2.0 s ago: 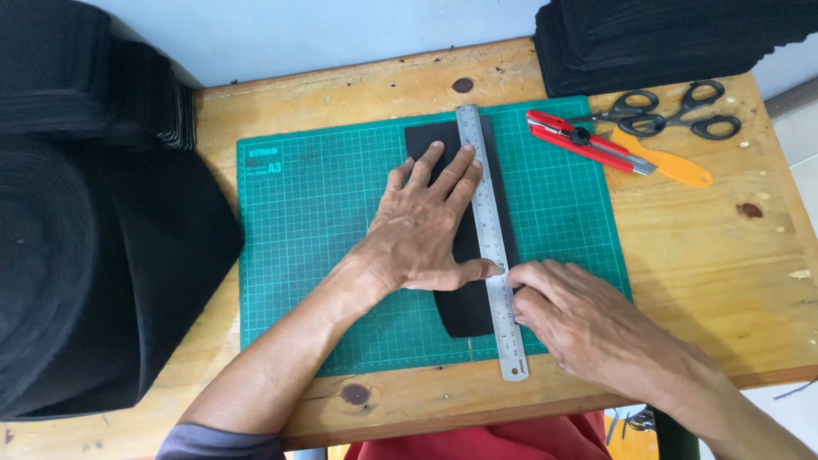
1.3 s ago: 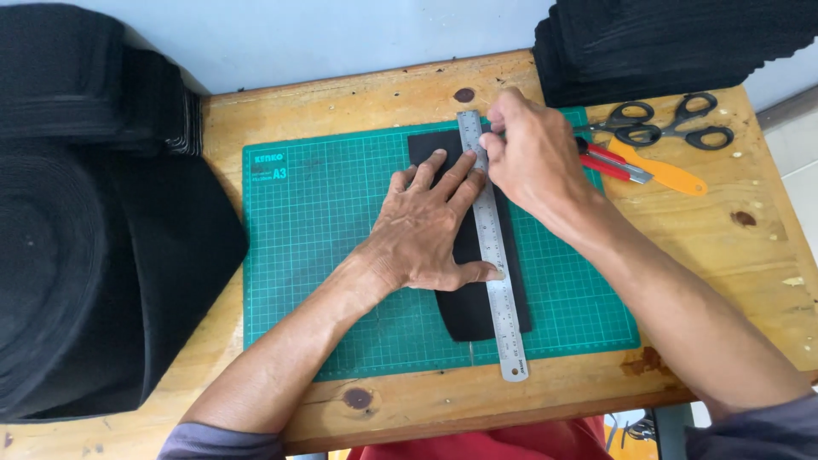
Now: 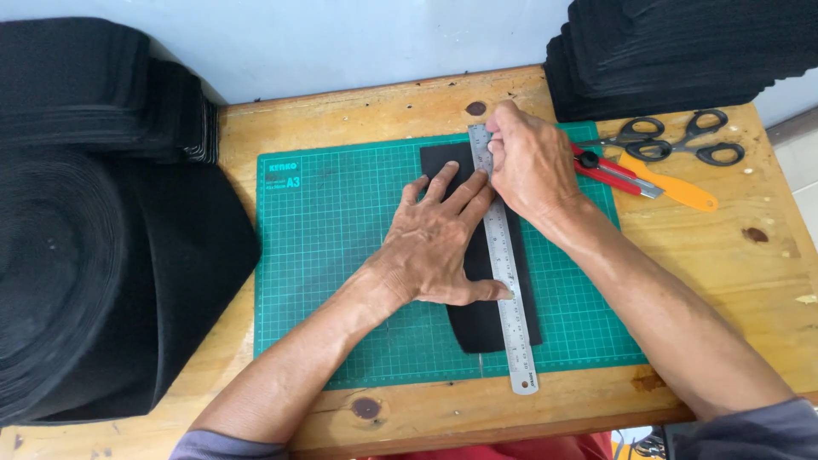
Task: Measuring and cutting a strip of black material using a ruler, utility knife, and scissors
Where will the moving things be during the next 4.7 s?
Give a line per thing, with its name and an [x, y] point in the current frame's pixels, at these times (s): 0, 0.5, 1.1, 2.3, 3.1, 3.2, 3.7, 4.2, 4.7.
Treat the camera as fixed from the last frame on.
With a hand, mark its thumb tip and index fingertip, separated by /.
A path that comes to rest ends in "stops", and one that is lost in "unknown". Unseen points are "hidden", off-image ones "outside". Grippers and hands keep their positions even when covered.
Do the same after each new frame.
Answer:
left hand: [511, 296]/[496, 183] [512, 306]/[490, 188] [509, 312]/[491, 189] [511, 310]/[493, 186] [509, 308]/[489, 192] [510, 309]/[490, 191] [514, 314]/[491, 192] [516, 323]/[492, 188] [513, 312]/[492, 192]
right hand: [496, 143]/[494, 130] [503, 208]/[505, 198] [543, 321]/[542, 334] [498, 145]/[491, 137] [535, 339]/[533, 325] [543, 324]/[537, 331] [531, 331]/[541, 336] [528, 330]/[535, 333] [535, 331]/[538, 335]

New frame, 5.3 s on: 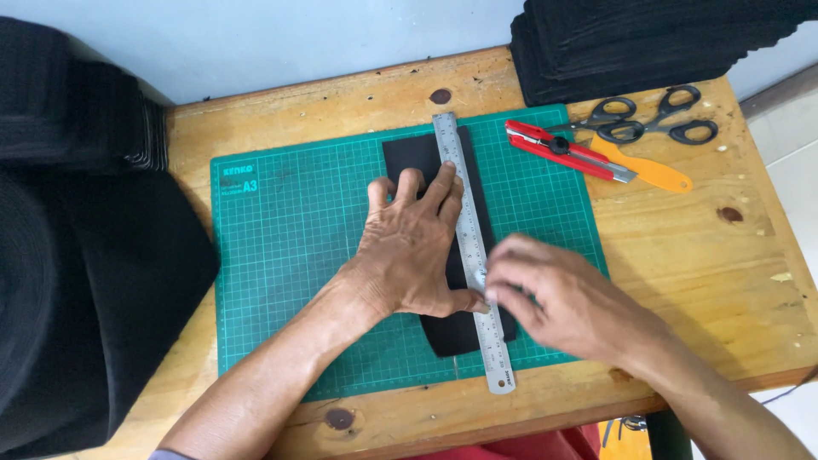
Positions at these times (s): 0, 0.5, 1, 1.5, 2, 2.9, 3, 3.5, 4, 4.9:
red utility knife: [567, 152] [567, 152] [546, 147] [637, 130] [630, 129] [525, 160] [516, 165] [484, 183] [491, 219] [529, 381]
left hand: [488, 309]/[456, 185] [481, 312]/[452, 205] [485, 311]/[456, 186] [487, 306]/[457, 189] [488, 305]/[459, 188] [486, 301]/[453, 196] [486, 303]/[453, 196] [486, 302]/[452, 201] [485, 301]/[453, 200] [492, 303]/[456, 194]
right hand: [488, 297]/[493, 299] [464, 136]/[447, 116] [544, 172]/[547, 140] [608, 125]/[639, 111] [610, 120]/[622, 109] [491, 153]/[500, 129] [482, 157]/[490, 134] [463, 166]/[460, 145] [467, 201]/[468, 177] [497, 347]/[500, 326]

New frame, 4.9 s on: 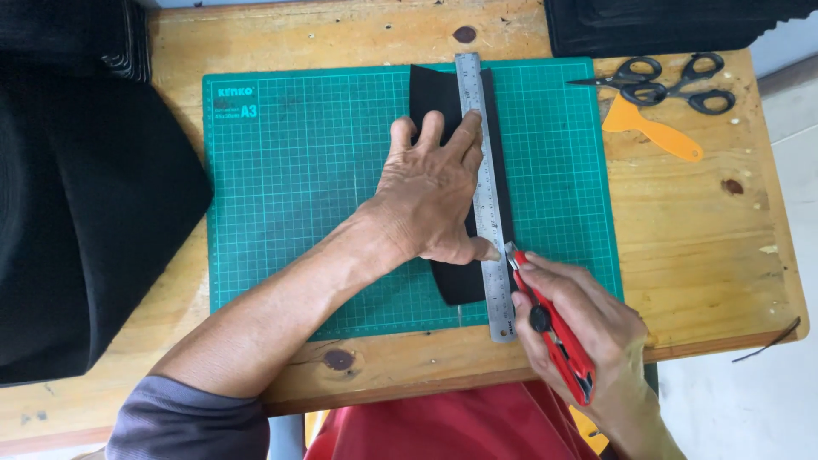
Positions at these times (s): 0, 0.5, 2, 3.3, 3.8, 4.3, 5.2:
red utility knife: [552, 326] [568, 378] [530, 105] [549, 218] [585, 351] [686, 262] [678, 153]
right hand: [515, 294]/[520, 274] [531, 336]/[527, 321] [495, 102]/[509, 74] [500, 217]/[508, 178] [515, 312]/[519, 289] [627, 248]/[636, 202] [488, 122]/[490, 104]

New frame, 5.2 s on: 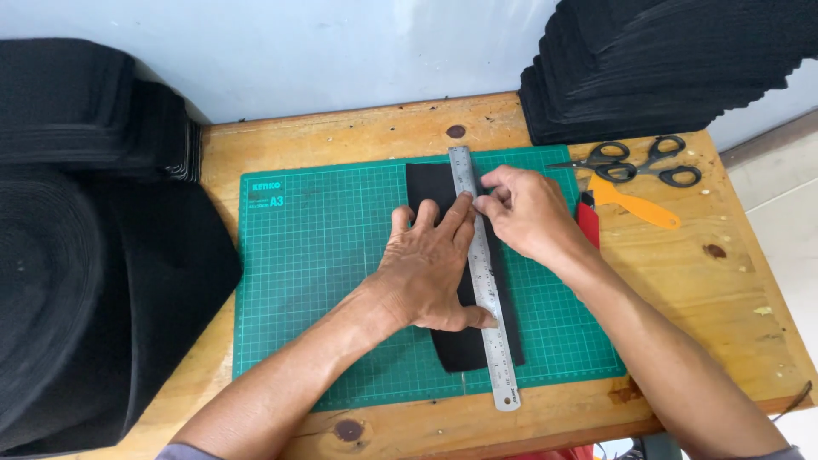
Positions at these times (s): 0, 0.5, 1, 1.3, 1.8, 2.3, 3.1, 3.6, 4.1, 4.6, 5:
black material piece: [464, 271] [464, 271] [463, 269] [460, 272] [445, 260] [429, 245] [370, 117] [381, 120] [380, 134] [401, 143] [406, 146]
thin black offcut strip: [501, 271] [501, 301] [699, 320] [773, 328] hidden hidden hidden hidden hidden hidden hidden
red utility knife: [588, 227] [588, 227] [588, 227] [588, 227] [613, 234] [648, 261] stops
black-handled scissors: [593, 164] [593, 164] [593, 164] [593, 164] [593, 164] [605, 161] [554, 189] [504, 190] [499, 223] stops
left hand: [496, 326]/[467, 221] [490, 317]/[472, 210] [496, 325]/[472, 211] [494, 328]/[471, 210] [467, 289]/[422, 223] [433, 227]/[440, 219] [393, 159]/[381, 133] [376, 123]/[370, 88] [386, 146]/[374, 106] [407, 158]/[393, 117] [412, 161]/[399, 121]
right hand: [479, 203]/[481, 187] [482, 356]/[483, 369] outside [788, 339]/[799, 327] [609, 292]/[590, 261] [622, 179]/[625, 154] [591, 186]/[553, 217] [499, 228]/[489, 220] [499, 251]/[491, 264] stops

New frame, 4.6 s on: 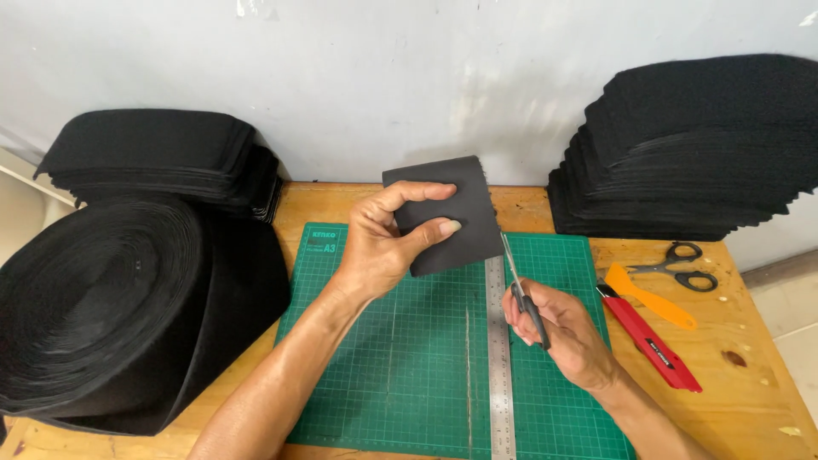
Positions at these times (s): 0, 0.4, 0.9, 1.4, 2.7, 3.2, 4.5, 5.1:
black material piece: [451, 213] [455, 216] [485, 253] [463, 228] [457, 218] [461, 220] [470, 229] [477, 238]
black-handled scissors: [521, 293] [522, 295] [575, 269] [582, 256] [521, 294] [525, 294] stops
left hand: [454, 225]/[448, 194] [458, 228]/[452, 197] [490, 271]/[498, 234] [464, 242]/[467, 204] [464, 237]/[454, 195] [466, 237]/[458, 197] [471, 247]/[464, 200] [480, 257]/[475, 208]
right hand: [520, 315]/[510, 327] [518, 315]/[512, 329] [537, 288]/[556, 251] [549, 275]/[575, 252] [514, 316]/[516, 336] [522, 317]/[517, 334] [522, 311]/[522, 330] [517, 308]/[525, 330]

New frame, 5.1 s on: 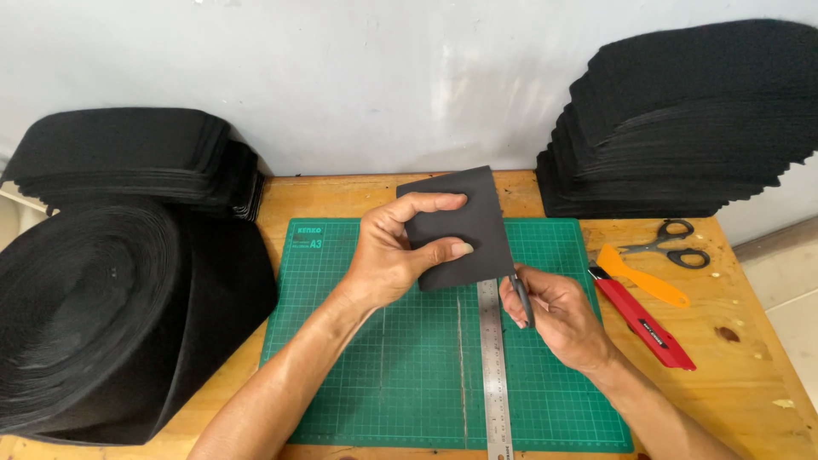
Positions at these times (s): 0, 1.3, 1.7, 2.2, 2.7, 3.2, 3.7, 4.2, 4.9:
black material piece: [460, 227] [468, 236] [468, 234] [473, 237] [470, 232] [475, 235] stops
black-handled scissors: [516, 279] [526, 280] [525, 277] [528, 278] [529, 279] stops
left hand: [464, 247]/[457, 197] [471, 254]/[468, 210] [470, 251]/[467, 202] [476, 260]/[475, 210] [475, 257]/[475, 211] [479, 260]/[479, 211] [480, 260]/[484, 217] [482, 263]/[485, 209] [470, 243]/[475, 203]
right hand: [505, 297]/[515, 318] [511, 295]/[515, 316] [509, 296]/[513, 312] [512, 292]/[518, 310] [516, 296]/[512, 311] [514, 292]/[520, 317] [518, 291]/[524, 319] [522, 294]/[523, 315] [531, 293]/[529, 312]

